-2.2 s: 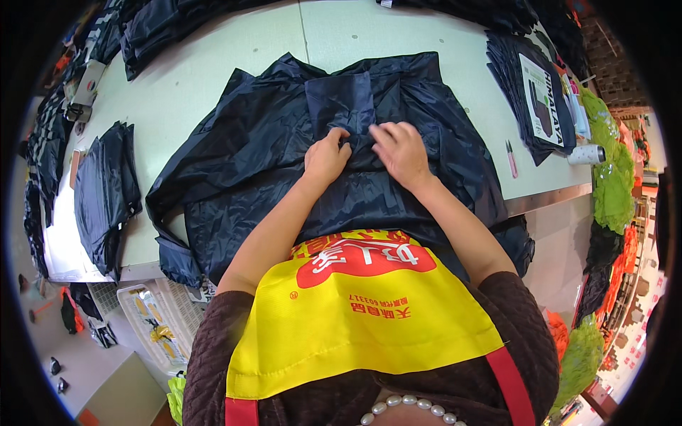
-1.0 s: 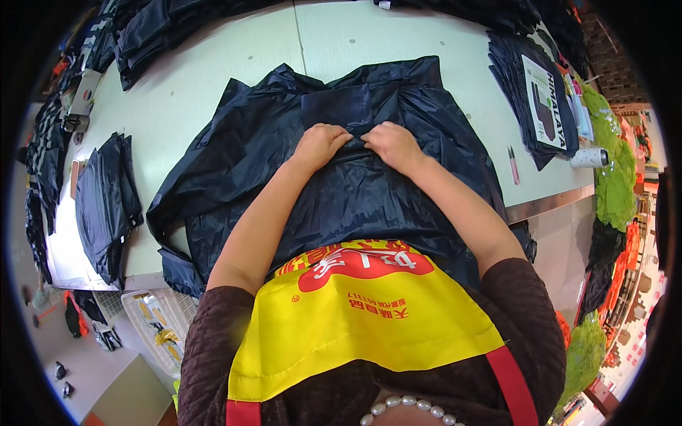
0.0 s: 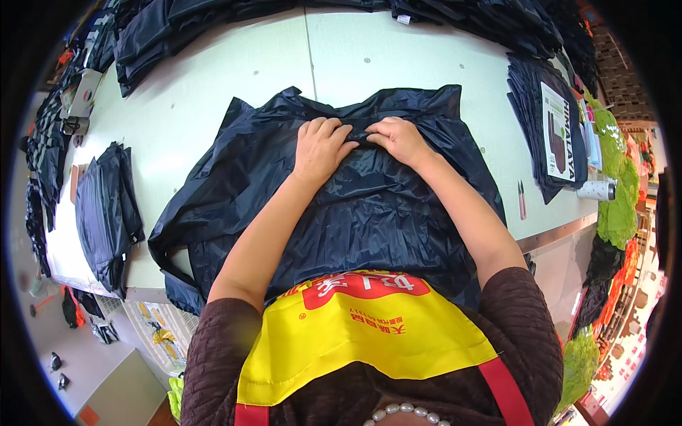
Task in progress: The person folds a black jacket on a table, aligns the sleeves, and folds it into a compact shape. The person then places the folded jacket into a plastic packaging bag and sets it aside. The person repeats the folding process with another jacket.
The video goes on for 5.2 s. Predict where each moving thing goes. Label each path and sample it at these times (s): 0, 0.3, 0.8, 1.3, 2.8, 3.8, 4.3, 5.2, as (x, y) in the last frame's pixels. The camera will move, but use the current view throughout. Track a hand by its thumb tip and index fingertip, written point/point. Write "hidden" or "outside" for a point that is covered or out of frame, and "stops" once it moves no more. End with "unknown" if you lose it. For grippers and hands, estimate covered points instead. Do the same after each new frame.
dark navy jacket: (343, 202) (338, 200) (333, 194) (334, 192) (363, 186) (383, 188) (335, 171) (337, 189)
left hand: (354, 136)/(349, 124) (337, 116)/(339, 107) (334, 118)/(336, 106) (323, 97)/(321, 94) (412, 118)/(417, 109) (433, 111)/(431, 109) (435, 100)/(428, 100) (282, 123)/(266, 126)
right hand: (369, 141)/(370, 129) (360, 133)/(356, 117) (362, 138)/(356, 125) (362, 126)/(355, 110) (418, 100)/(423, 98) (447, 108)/(449, 103) (458, 103)/(461, 103) (310, 74)/(323, 61)

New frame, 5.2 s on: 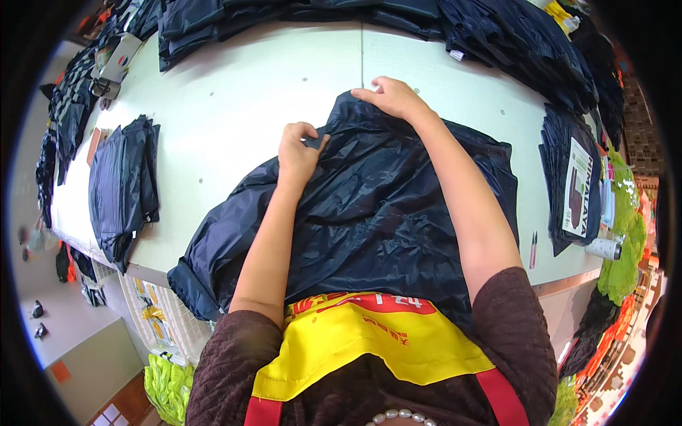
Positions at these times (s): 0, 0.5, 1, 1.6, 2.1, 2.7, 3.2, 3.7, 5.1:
dark navy jacket: (368, 213) (365, 206) (375, 211) (370, 209) (362, 208) (358, 208) (357, 209) (358, 210) (350, 212)
pink-handled thread snips: (534, 250) (534, 250) (536, 243) (538, 208) (346, 108) (315, 116) (303, 125) (298, 126) (288, 114)
left hand: (325, 138)/(309, 137) (311, 146)/(309, 146) (312, 134)/(307, 131) (319, 122)/(320, 125) (306, 124)/(312, 131) (318, 125)/(321, 135) (312, 125)/(313, 131) (313, 126)/(312, 132) (302, 134)/(309, 138)
right hand: (362, 94)/(375, 83) (378, 89)/(378, 85) (533, 238)/(541, 238) (551, 198)/(546, 192) (378, 108)/(369, 116) (343, 115)/(346, 119) (330, 124)/(344, 120) (325, 124)/(336, 120) (319, 110)/(333, 108)

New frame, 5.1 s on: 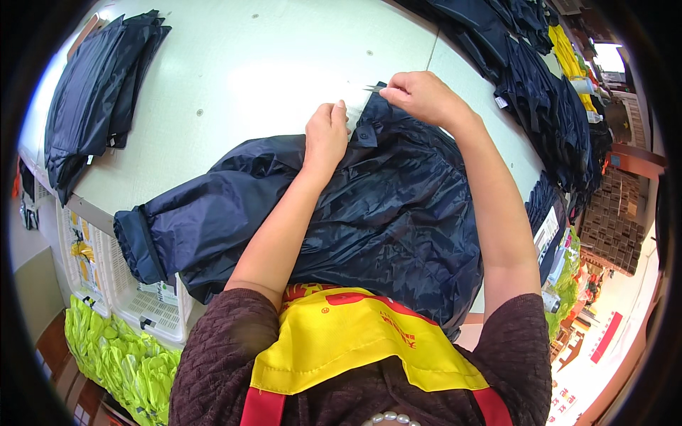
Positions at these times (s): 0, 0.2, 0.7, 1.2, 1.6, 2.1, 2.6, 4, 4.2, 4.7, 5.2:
dark navy jacket: (362, 208) (361, 208) (366, 212) (367, 212) (367, 211) (388, 211) (415, 228) (438, 207) (433, 257) (383, 162) (391, 206)
pink-handled thread snips: (382, 89) (379, 94) (376, 101) (373, 102) (370, 109) (467, 127) (486, 245) hidden hidden hidden (356, 217)
left hand: (344, 107)/(344, 114) (350, 110)/(354, 120) (364, 120)/(358, 121) (363, 121)/(359, 119) (364, 122)/(360, 121) (360, 118)/(353, 115) (475, 167)/(479, 144) unknown
right hand: (385, 95)/(394, 98) (387, 96)/(397, 99) (386, 101)/(397, 98) (382, 103)/(391, 99) (380, 104)/(388, 102) (461, 138)/(463, 138) (479, 243)/(480, 247) unknown

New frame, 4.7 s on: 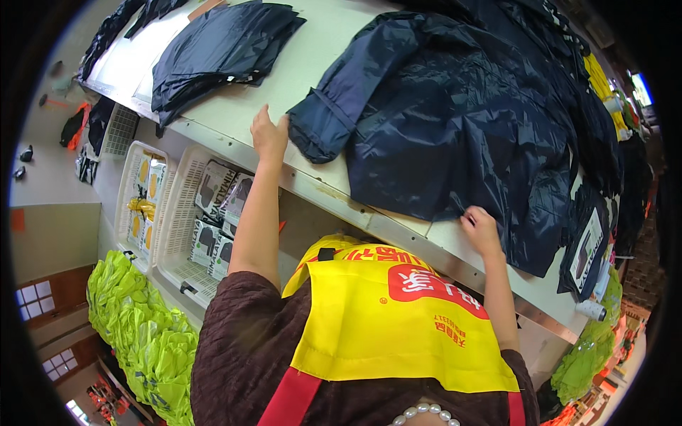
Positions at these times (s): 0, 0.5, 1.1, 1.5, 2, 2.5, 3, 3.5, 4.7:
dark navy jacket: (453, 122) (463, 103) (478, 142) (481, 143) (486, 147) (487, 152) (490, 162) (490, 166) (490, 160)
pink-handled thread snips: hidden (442, 119) (417, 158) (438, 153) (454, 183) (442, 193) (464, 222) (462, 258) (482, 210)
left hand: (291, 120)/(273, 110) (369, 164)/(377, 159) (400, 207)/(405, 200) (403, 159)/(407, 161) (415, 162)/(422, 168) (428, 175)/(434, 179) (437, 193)/(443, 196) (435, 204)/(446, 205) (437, 184)/(446, 191)
right hand: (464, 219)/(466, 217) (419, 135)/(422, 118) (409, 160)/(411, 153) (431, 165)/(427, 169) (438, 190)/(447, 176) (447, 195)/(453, 191) (453, 227)/(459, 220) (453, 259)/(460, 251) (476, 219)/(487, 204)

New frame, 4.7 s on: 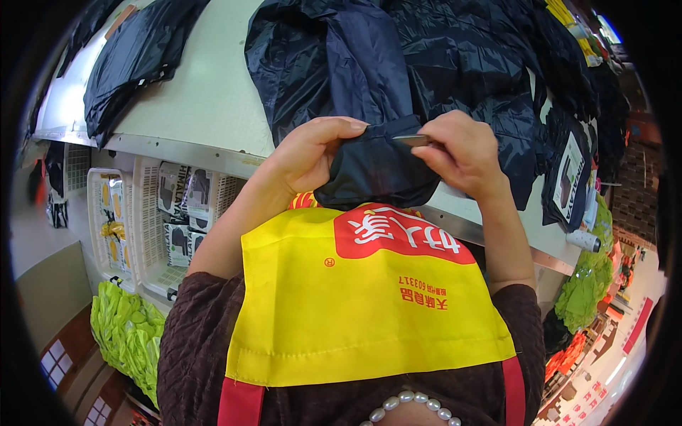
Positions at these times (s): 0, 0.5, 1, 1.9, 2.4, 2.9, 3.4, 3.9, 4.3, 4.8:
dark navy jacket: (416, 80) (415, 82) (415, 80) (422, 82) (425, 85) (424, 86) (422, 78) (404, 60) (393, 44) (383, 43)
pink-handled thread snips: (418, 141) (401, 147) (434, 122) (398, 148) (424, 136) (419, 149) (433, 140) (423, 146) (446, 76) (449, 110)
left hand: (353, 123)/(367, 128) (358, 123)/(371, 132) (359, 124)/(372, 133) (365, 131)/(377, 134) (377, 140)/(383, 146) (373, 133)/(379, 142) (375, 136)/(383, 142) (335, 168)/(334, 159) (424, 135)/(414, 134) (348, 170)/(354, 160)
right hand: (412, 153)/(423, 132) (400, 161)/(410, 139) (419, 145)/(422, 128) (395, 149)/(398, 137) (402, 146)/(407, 149) (410, 166)/(422, 143) (417, 155)/(427, 141) (395, 149)/(408, 142) (437, 74)/(440, 72) (436, 111)/(442, 117)

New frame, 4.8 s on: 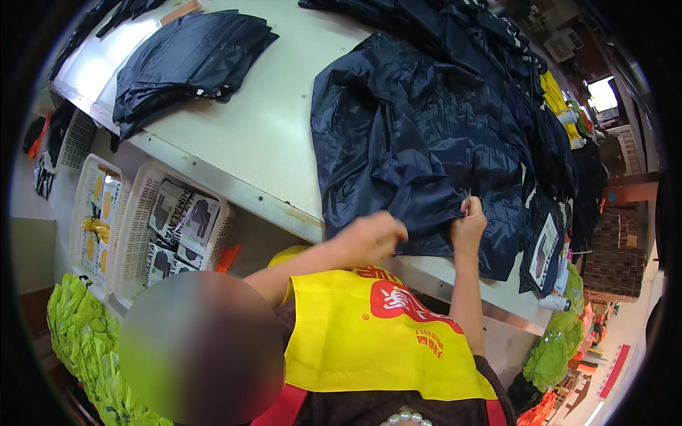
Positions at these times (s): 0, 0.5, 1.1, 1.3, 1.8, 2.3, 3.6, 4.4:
dark navy jacket: (437, 144) (440, 154) (424, 165) (408, 168) (412, 162) (425, 168) (407, 170) (437, 188)
pink-handled thread snips: (468, 203) (365, 217) (398, 213) (393, 202) (373, 162) (400, 174) (377, 236) hidden
left hand: (395, 242)/(401, 235) (343, 180)/(352, 171) (294, 178)/(334, 189) (292, 206)/(310, 209) (278, 182)/(290, 165) (306, 205)/(320, 209) (213, 195)/(213, 205) (387, 257)/(402, 227)
right hand: (458, 203)/(462, 209) (354, 221)/(369, 205) (384, 213)/(386, 220) (376, 202)/(374, 201) (348, 169)/(355, 177) (383, 172)/(383, 178) (361, 239)/(358, 229) (471, 266)/(480, 258)

